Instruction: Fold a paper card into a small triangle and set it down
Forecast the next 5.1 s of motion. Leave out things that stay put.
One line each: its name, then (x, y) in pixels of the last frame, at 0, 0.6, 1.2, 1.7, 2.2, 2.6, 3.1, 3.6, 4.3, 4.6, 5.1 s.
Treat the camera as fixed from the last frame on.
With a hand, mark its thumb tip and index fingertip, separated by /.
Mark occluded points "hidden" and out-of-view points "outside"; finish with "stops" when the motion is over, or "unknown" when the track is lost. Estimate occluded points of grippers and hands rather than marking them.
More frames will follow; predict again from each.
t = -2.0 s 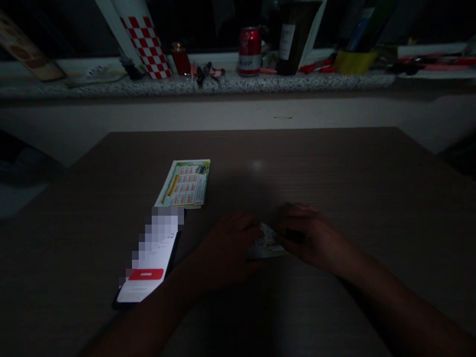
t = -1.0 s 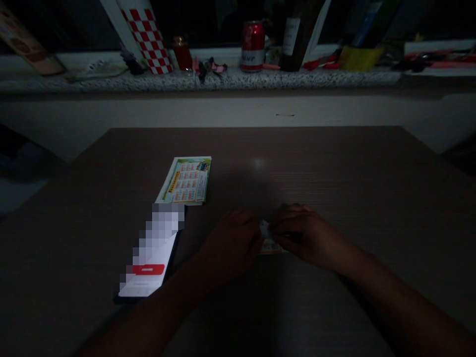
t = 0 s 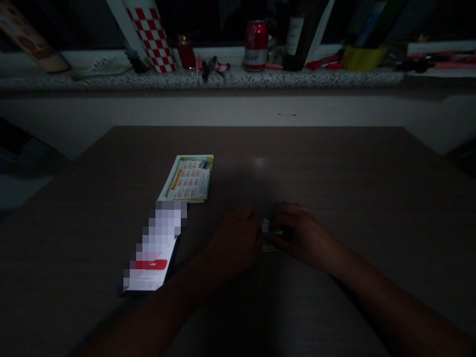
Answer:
folded printed paper card: (267, 236) (269, 237) (267, 238) (266, 237) (272, 227) (281, 218) (281, 219) (282, 223) (281, 223) (276, 223) (263, 218)
left hand: (261, 235)/(259, 236) (260, 234)/(259, 235) (254, 239)/(245, 235) (243, 238)/(243, 236) (256, 229)/(258, 225) (259, 212)/(261, 212) (262, 220)/(263, 228) (268, 223)/(253, 246) (258, 212)/(259, 234) (273, 231)/(272, 220) (264, 218)/(264, 215)
right hand: (270, 238)/(273, 235) (291, 234)/(293, 234) (290, 234)/(292, 234) (285, 237)/(277, 223) (273, 229)/(276, 215) (281, 218)/(291, 205) (280, 220)/(289, 210) (281, 224)/(293, 212) (282, 224)/(290, 209) (276, 229)/(281, 209) (282, 222)/(288, 207)

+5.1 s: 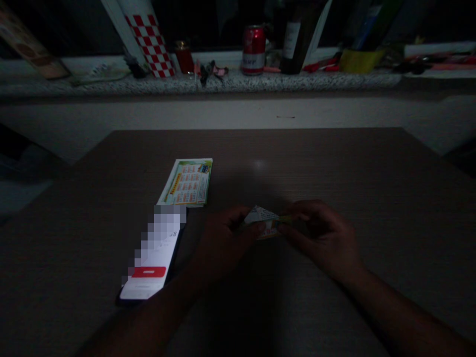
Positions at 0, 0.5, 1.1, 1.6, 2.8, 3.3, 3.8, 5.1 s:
folded printed paper card: (263, 223) (263, 224) (265, 228) (266, 233) (270, 239) stops
left hand: (264, 224)/(264, 220) (263, 225)/(264, 219) (267, 228)/(266, 224) (271, 234)/(266, 216) (258, 252)/(262, 232) (257, 249)/(260, 240) (258, 252)/(263, 249) (263, 256)/(263, 251)
right hand: (282, 228)/(288, 212) (282, 227)/(278, 223) (282, 230)/(297, 248) (285, 224)/(274, 211) (277, 228)/(268, 215) (286, 256)/(273, 243) (284, 255)/(274, 250) (276, 237)/(266, 224)

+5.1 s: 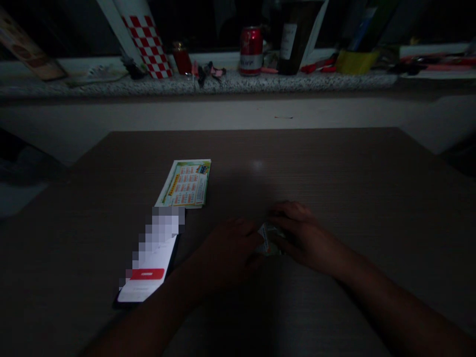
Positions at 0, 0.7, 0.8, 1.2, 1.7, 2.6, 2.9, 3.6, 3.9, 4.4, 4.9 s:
folded printed paper card: (268, 241) (266, 251) (267, 251) (268, 238) (265, 237) (264, 223) (264, 225) (264, 221) (263, 217) (266, 207) (273, 223)
left hand: (261, 256)/(262, 251) (261, 241)/(259, 244) (262, 241)/(259, 241) (260, 231)/(262, 234) (258, 228)/(261, 232) (265, 233)/(266, 229) (267, 235)/(267, 237) (258, 221)/(256, 224) (249, 216)/(247, 217) (236, 204)/(243, 198) (254, 219)/(259, 223)
right hand: (275, 237)/(265, 225) (275, 241)/(262, 229) (275, 241)/(264, 231) (289, 219)/(280, 217) (288, 227)/(284, 218) (287, 236)/(299, 256) (289, 246)/(290, 267) (285, 241)/(292, 265) (286, 238)/(296, 261) (298, 216)/(336, 241) (285, 221)/(287, 211)

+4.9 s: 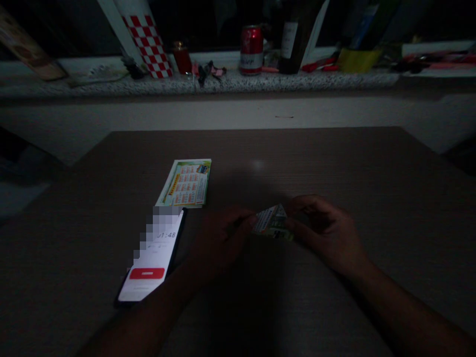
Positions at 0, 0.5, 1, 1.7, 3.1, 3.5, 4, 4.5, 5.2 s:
folded printed paper card: (273, 223) (272, 230) (268, 230) (272, 238) (278, 234) (278, 231) (276, 231) (264, 236) (262, 236)
left hand: (254, 218)/(259, 223) (263, 230)/(265, 227) (257, 228)/(252, 220) (259, 236)/(260, 232) (271, 246)/(274, 247) (267, 245)/(270, 247) (257, 232)/(255, 231) (251, 238)/(253, 238) (248, 245)/(247, 245)
right hand: (285, 221)/(287, 211) (282, 230)/(282, 230) (283, 230)/(285, 228) (281, 231)/(280, 231) (284, 234)/(287, 238) (293, 227)/(295, 230) (285, 219)/(285, 213) (281, 251)/(275, 244) (280, 250)/(269, 249)

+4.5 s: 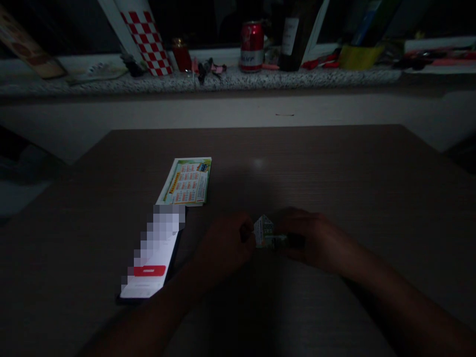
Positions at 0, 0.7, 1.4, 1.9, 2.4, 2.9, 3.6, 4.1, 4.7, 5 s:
left hand: (251, 236)/(253, 236) (248, 243)/(248, 243) (247, 237)/(248, 241) (252, 231)/(253, 233) (249, 231)/(260, 227) (250, 231)/(259, 229) (250, 229)/(258, 226) (250, 228)/(256, 224) (250, 230)/(254, 228) (249, 231)/(254, 230)
right hand: (281, 248)/(275, 242) (281, 248)/(269, 246) (278, 243)/(268, 244) (274, 235)/(266, 236) (274, 232)/(267, 233) (274, 232)/(267, 236) (276, 229)/(271, 234) (278, 228)/(272, 232) (275, 227)/(270, 232) (271, 240)/(258, 240)

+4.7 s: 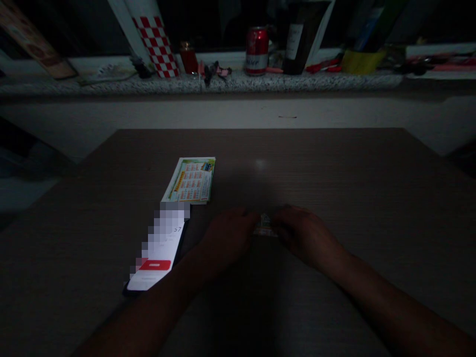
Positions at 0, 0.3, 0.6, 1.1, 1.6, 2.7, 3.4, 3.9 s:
left hand: (253, 227)/(256, 226) (252, 228)/(256, 228) (250, 229)/(256, 227) (253, 228)/(259, 223) (255, 227)/(258, 223) (263, 232)/(259, 225) (239, 228)/(245, 225) (254, 237)/(256, 233)
right hand: (277, 226)/(272, 229) (273, 238)/(261, 237) (276, 241)/(270, 241) (297, 235)/(293, 247) (287, 236)/(292, 242) (271, 233)/(268, 230) (271, 233)/(270, 231) (273, 236)/(268, 235)

